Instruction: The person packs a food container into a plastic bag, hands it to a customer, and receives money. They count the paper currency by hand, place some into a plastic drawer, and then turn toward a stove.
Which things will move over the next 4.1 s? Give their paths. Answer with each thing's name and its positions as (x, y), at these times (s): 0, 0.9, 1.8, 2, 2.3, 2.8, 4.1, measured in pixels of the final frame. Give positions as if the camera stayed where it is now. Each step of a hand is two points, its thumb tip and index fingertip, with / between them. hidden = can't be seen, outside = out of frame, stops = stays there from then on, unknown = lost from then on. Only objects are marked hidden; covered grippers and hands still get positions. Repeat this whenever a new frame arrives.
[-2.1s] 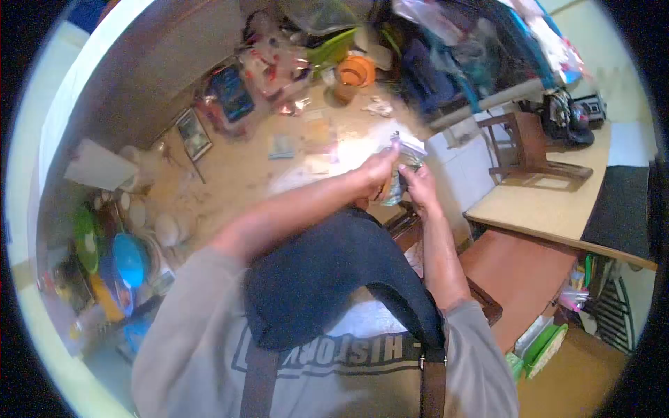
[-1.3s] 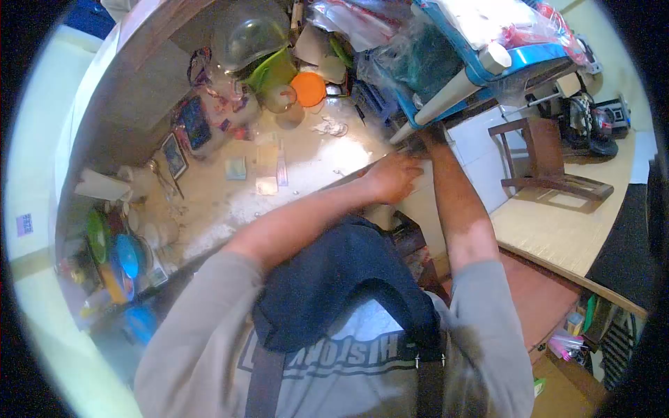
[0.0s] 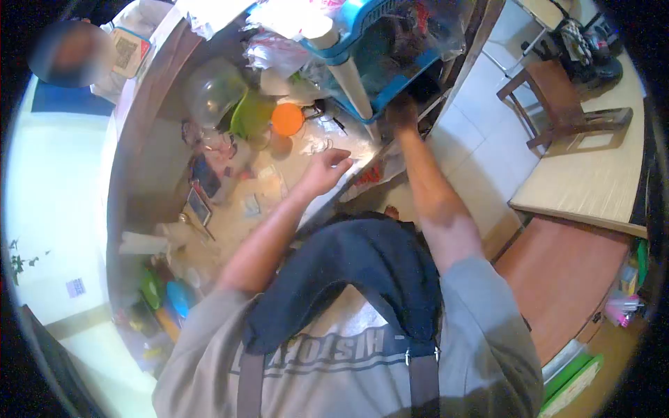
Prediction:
wad of grey banknotes: hidden hidden (410, 116) (411, 119) hidden hidden (290, 193)
left hand: (351, 159)/(348, 152) (375, 152)/(373, 152) (433, 180)/(431, 149) (430, 178)/(426, 143) (420, 160)/(411, 146) (417, 150)/(414, 149) (299, 213)/(319, 200)
right hand: (389, 100)/(391, 94) (395, 110)/(398, 106) (435, 122)/(429, 117) (425, 107)/(427, 99) (394, 104)/(396, 85) (386, 104)/(388, 88) (304, 207)/(300, 196)

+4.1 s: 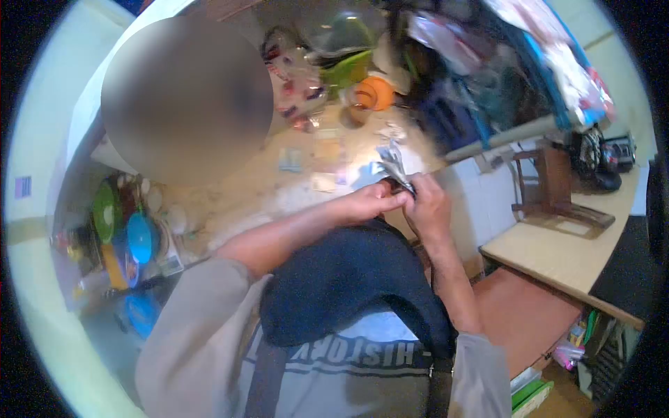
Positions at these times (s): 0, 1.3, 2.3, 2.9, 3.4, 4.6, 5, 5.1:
wad of grey banknotes: (394, 169) (232, 190) (251, 196) (332, 193) (391, 156) (384, 155) (394, 161) (394, 161)
left hand: (402, 194)/(408, 188) (221, 195)/(230, 188) (238, 203)/(252, 192) (336, 189)/(344, 184) (392, 144)/(391, 142) (387, 141)/(361, 139) (431, 72)/(429, 75) (430, 65)/(430, 69)
right hand: (407, 190)/(412, 178) (239, 181)/(241, 173) (263, 194)/(268, 178) (366, 200)/(370, 186) (504, 143)/(501, 136) (491, 138)/(486, 134) (463, 132)/(465, 126) (458, 133)/(460, 124)

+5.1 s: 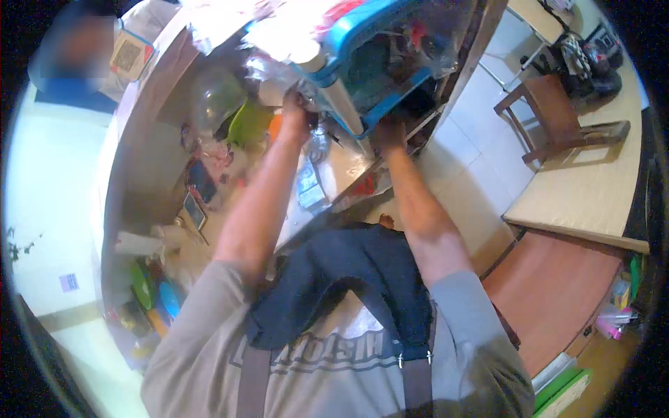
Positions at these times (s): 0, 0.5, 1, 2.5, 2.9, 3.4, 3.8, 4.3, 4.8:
folded tan banknote: hidden hidden hidden hidden hidden hidden (237, 224) (228, 236) (221, 246)
purple banknote: hidden hidden hidden hidden hidden hidden (246, 213) (229, 224) (222, 229)
clear plastic box with blue rim: hidden hidden (390, 126) (412, 131) (415, 131) (402, 132) hidden hidden hidden
left hand: (292, 85)/(304, 84) (304, 95)/(305, 90) (319, 99)/(320, 98) (351, 126)/(354, 114) (354, 120)/(357, 113) (324, 117)/(327, 112) (229, 194)/(240, 177) (234, 227)/(227, 214) (220, 233)/(212, 222)
right hand: (380, 121)/(381, 111) (380, 120)/(384, 109) (404, 124)/(409, 118) (440, 138)/(449, 125) (444, 142)/(449, 127) (404, 123)/(420, 109) (377, 151)/(382, 149) (256, 215)/(264, 195) (256, 215)/(261, 194)

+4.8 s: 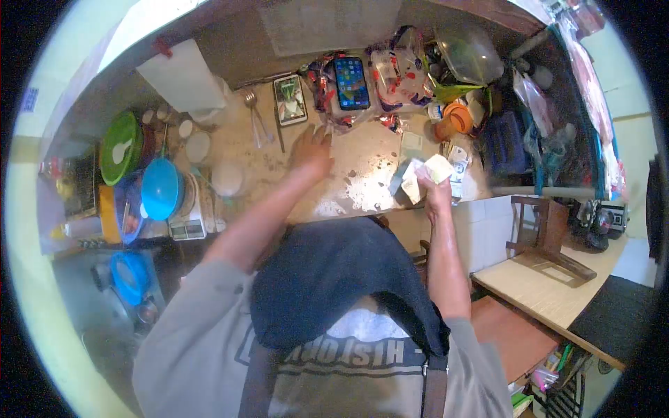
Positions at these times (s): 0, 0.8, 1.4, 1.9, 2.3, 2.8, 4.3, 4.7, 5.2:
folded blue banknote: (355, 145) (321, 132) stops
orange banknote: (437, 168) (375, 154) (382, 145) (392, 141) (382, 144) (377, 143) (384, 152) (382, 149) (387, 135)
folded tan banknote: (412, 188) (378, 171) hidden hidden hidden hidden hidden hidden hidden
purple banknote: (417, 170) (406, 165) (397, 162) hidden hidden hidden hidden hidden hidden
pale grey banknote: hidden hidden (465, 161) (412, 171) (393, 171) (380, 167) (391, 182) (392, 180) (394, 170)
grey-green banknote: hidden hidden hidden hidden hidden hidden (459, 148) (480, 136) (429, 162)
left hand: (335, 154)/(332, 134) (372, 151)/(368, 144) (382, 145)/(385, 150) (393, 148)/(399, 151) (391, 160)/(394, 158) (375, 147)/(370, 154) (393, 177)/(394, 168) (394, 174)/(395, 168) (403, 165)/(403, 152)
right hand: (417, 172)/(429, 158) (454, 169)/(461, 169) (470, 163)/(471, 170) (420, 169)/(416, 171) (396, 171)/(397, 172) (433, 175)/(443, 177) (465, 147)/(470, 146) (491, 131)/(491, 131) (446, 172)/(447, 166)

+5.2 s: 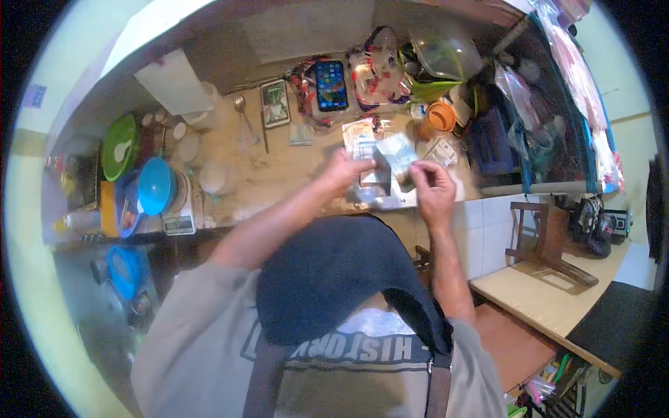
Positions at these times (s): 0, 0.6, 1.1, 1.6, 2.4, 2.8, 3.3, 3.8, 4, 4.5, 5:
wad of grey banknotes: (439, 156) (439, 156) (439, 156) (439, 156) (439, 156) (436, 160) (445, 175) (444, 180) (442, 174) (436, 179) (433, 183)
folded blue banknote: (301, 133) (301, 133) (301, 133) (301, 133) (301, 133) (301, 133) (304, 143) (361, 155) (372, 148) (381, 150) (360, 150)
orange banknote: (359, 133) (298, 85) outside outside hidden hidden hidden hidden hidden hidden hidden
pale grey banknote: (367, 167) (328, 117) hidden hidden hidden hidden hidden hidden hidden hidden hidden
grey-green banknote: (398, 157) (387, 98) outside outside hidden hidden hidden hidden hidden hidden hidden
left hand: (375, 161)/(376, 149) (312, 103)/(319, 97) (239, 1)/outside (249, 151)/(264, 140) (242, 225)/(255, 223) (296, 165)/(293, 155) (305, 145)/(303, 135) (368, 154)/(360, 147) (379, 150)/(374, 142) (387, 154)/(383, 143) (359, 150)/(356, 144)
right hand: (416, 166)/(418, 160) (373, 119)/(376, 101) (288, 16)/(291, 6) outside (428, 22)/(426, 21) (435, 158)/(449, 167) (446, 176)/(448, 169) (444, 179)/(448, 170) (442, 177)/(447, 167) (436, 177)/(440, 169) (437, 184)/(439, 178)

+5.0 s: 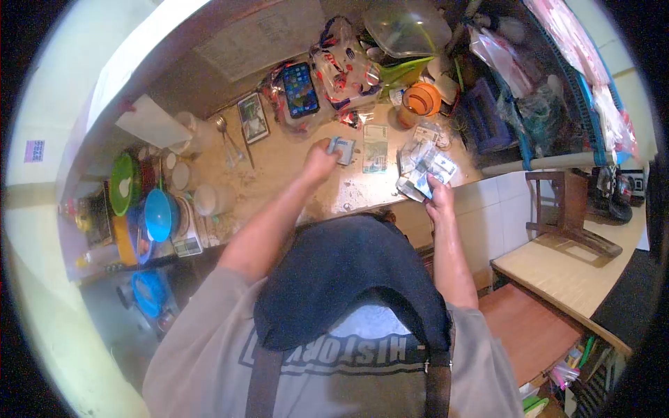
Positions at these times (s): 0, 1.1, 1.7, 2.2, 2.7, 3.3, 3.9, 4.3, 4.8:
wad of grey banknotes: (425, 171) (413, 176) (411, 176) (408, 174) (407, 173) (414, 172) (426, 174) (398, 159) (397, 161)
left hand: (340, 150)/(337, 144) (345, 154)/(338, 139) (333, 148)/(325, 130) (342, 155)/(332, 135) (333, 151)/(331, 135) (327, 144)/(324, 132) (327, 138)/(322, 131) (368, 162)/(370, 149) (379, 181)/(385, 156)
right hand: (429, 172)/(431, 165) (418, 175)/(419, 169) (416, 173)/(415, 167) (415, 171)/(412, 167) (413, 172)/(412, 167) (419, 170)/(420, 164) (433, 176)/(432, 170) (409, 163)/(413, 156) (484, 184)/(481, 184)

